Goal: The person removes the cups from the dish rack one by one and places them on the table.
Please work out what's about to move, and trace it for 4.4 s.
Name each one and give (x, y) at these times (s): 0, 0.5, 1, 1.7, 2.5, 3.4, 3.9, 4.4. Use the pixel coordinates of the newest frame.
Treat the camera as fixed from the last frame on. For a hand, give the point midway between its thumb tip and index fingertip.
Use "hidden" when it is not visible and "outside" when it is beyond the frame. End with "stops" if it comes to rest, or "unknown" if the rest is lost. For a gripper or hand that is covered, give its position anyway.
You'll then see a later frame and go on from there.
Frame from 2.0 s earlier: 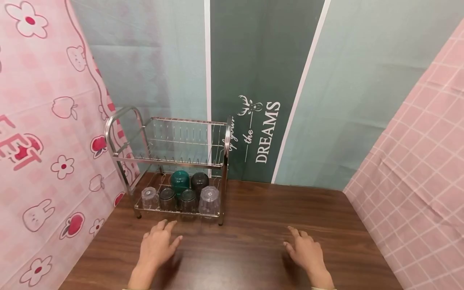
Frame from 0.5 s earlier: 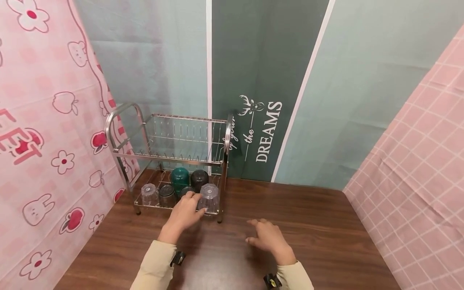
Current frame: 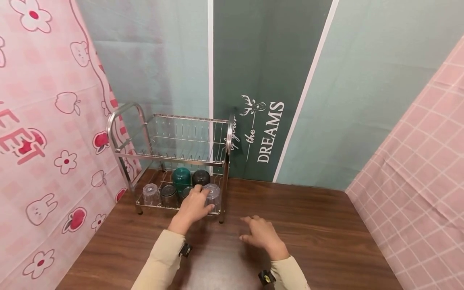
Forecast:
large clear cup: (212, 198) (212, 198) (213, 198) (212, 196) (211, 198) (210, 211) (215, 214) (223, 218)
left hand: (215, 200) (219, 196) (222, 195) (220, 193) (218, 192) (210, 201) (212, 205) (219, 211)
right hand: (245, 231) (240, 227) (236, 223) (237, 216) (238, 215) (241, 216) (242, 219) (243, 219)

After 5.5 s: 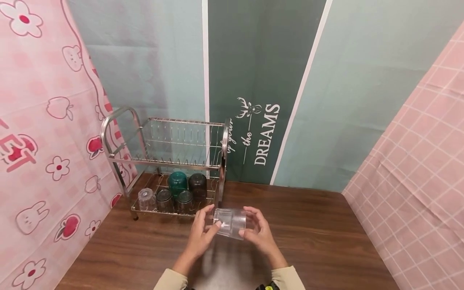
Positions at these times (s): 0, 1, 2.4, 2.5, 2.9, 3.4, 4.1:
large clear cup: (230, 223) (241, 220) (245, 206) (245, 204) (245, 200) stops
left hand: (220, 217) (205, 208) (194, 197) stops
right hand: (247, 223) (251, 215) (248, 200) (248, 199) (246, 196) stops

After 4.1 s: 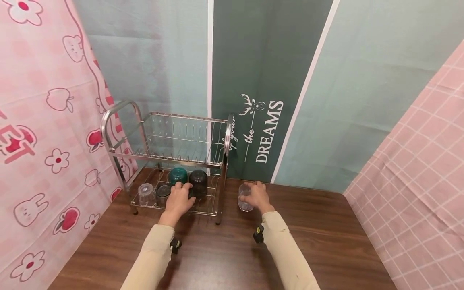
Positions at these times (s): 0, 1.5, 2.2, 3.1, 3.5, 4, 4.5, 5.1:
small smoky gray cup: (186, 196) (196, 200) (205, 211) (213, 222) (221, 225) (226, 228) (230, 228) (238, 223)
left hand: (196, 193) (205, 199) (211, 208) (215, 215) (217, 218) (220, 223) (220, 221) (213, 215)
right hand: (247, 193) (251, 210) (249, 222) (245, 230) (242, 228) (241, 227) (242, 229) (250, 223)

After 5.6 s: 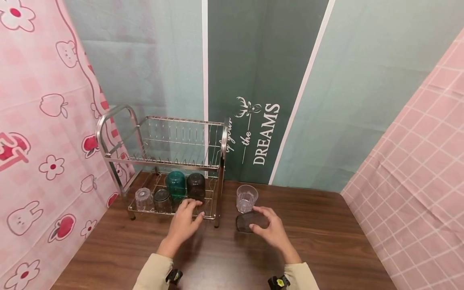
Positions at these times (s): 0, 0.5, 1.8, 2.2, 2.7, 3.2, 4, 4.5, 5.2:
small smoky gray cup: (250, 222) (256, 216) (265, 209) (265, 206) (264, 204) (264, 204) (264, 205) stops
tall dark rounded cup: (196, 186) (196, 186) (196, 186) (196, 186) (197, 187) (198, 186) (194, 185) (194, 191) (195, 201)
left hand: (206, 210) (203, 201) (201, 186) (203, 183) (204, 180) (205, 179) (200, 175) (202, 184) (201, 194)
right hand: (256, 220) (262, 214) (267, 205) (266, 202) (265, 201) (264, 201) (263, 200) (264, 205) (263, 214)

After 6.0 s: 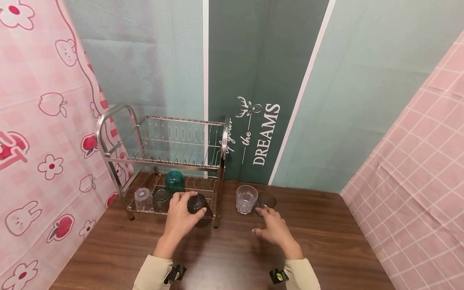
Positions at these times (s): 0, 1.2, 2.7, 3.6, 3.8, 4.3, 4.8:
tall dark rounded cup: (199, 209) (214, 224) (225, 228) (246, 226) (251, 225) (264, 224) (275, 223)
left hand: (203, 204) (206, 216) (208, 221) (199, 216) (195, 213) (187, 211) (180, 209)
right hand: (259, 222) (247, 230) (242, 231) (264, 227) (267, 226) (279, 224) (285, 221)

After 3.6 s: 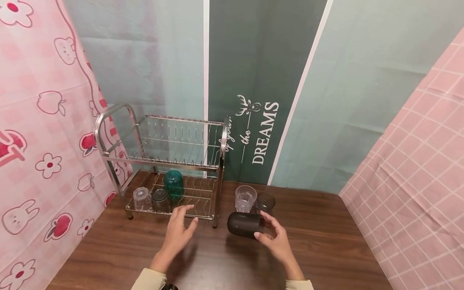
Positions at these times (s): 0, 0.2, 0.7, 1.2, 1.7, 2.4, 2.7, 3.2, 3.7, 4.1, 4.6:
tall dark rounded cup: (245, 225) (250, 225) (264, 224) (275, 223) (281, 219) (283, 209) (282, 206) stops
small smoky gray cup: (161, 201) (161, 201) (161, 201) (161, 201) (161, 201) (161, 201) (161, 201) (161, 197) (161, 197) (162, 194) (164, 189)
left hand: (198, 215) (194, 212) (186, 210) (179, 208) (174, 201) (168, 193) (168, 193) (167, 193) (169, 193) (170, 190) (171, 185)
right hand: (263, 226) (267, 225) (279, 223) (285, 221) (290, 214) (290, 203) (290, 201) (289, 198) (288, 197) (287, 196) (288, 193)

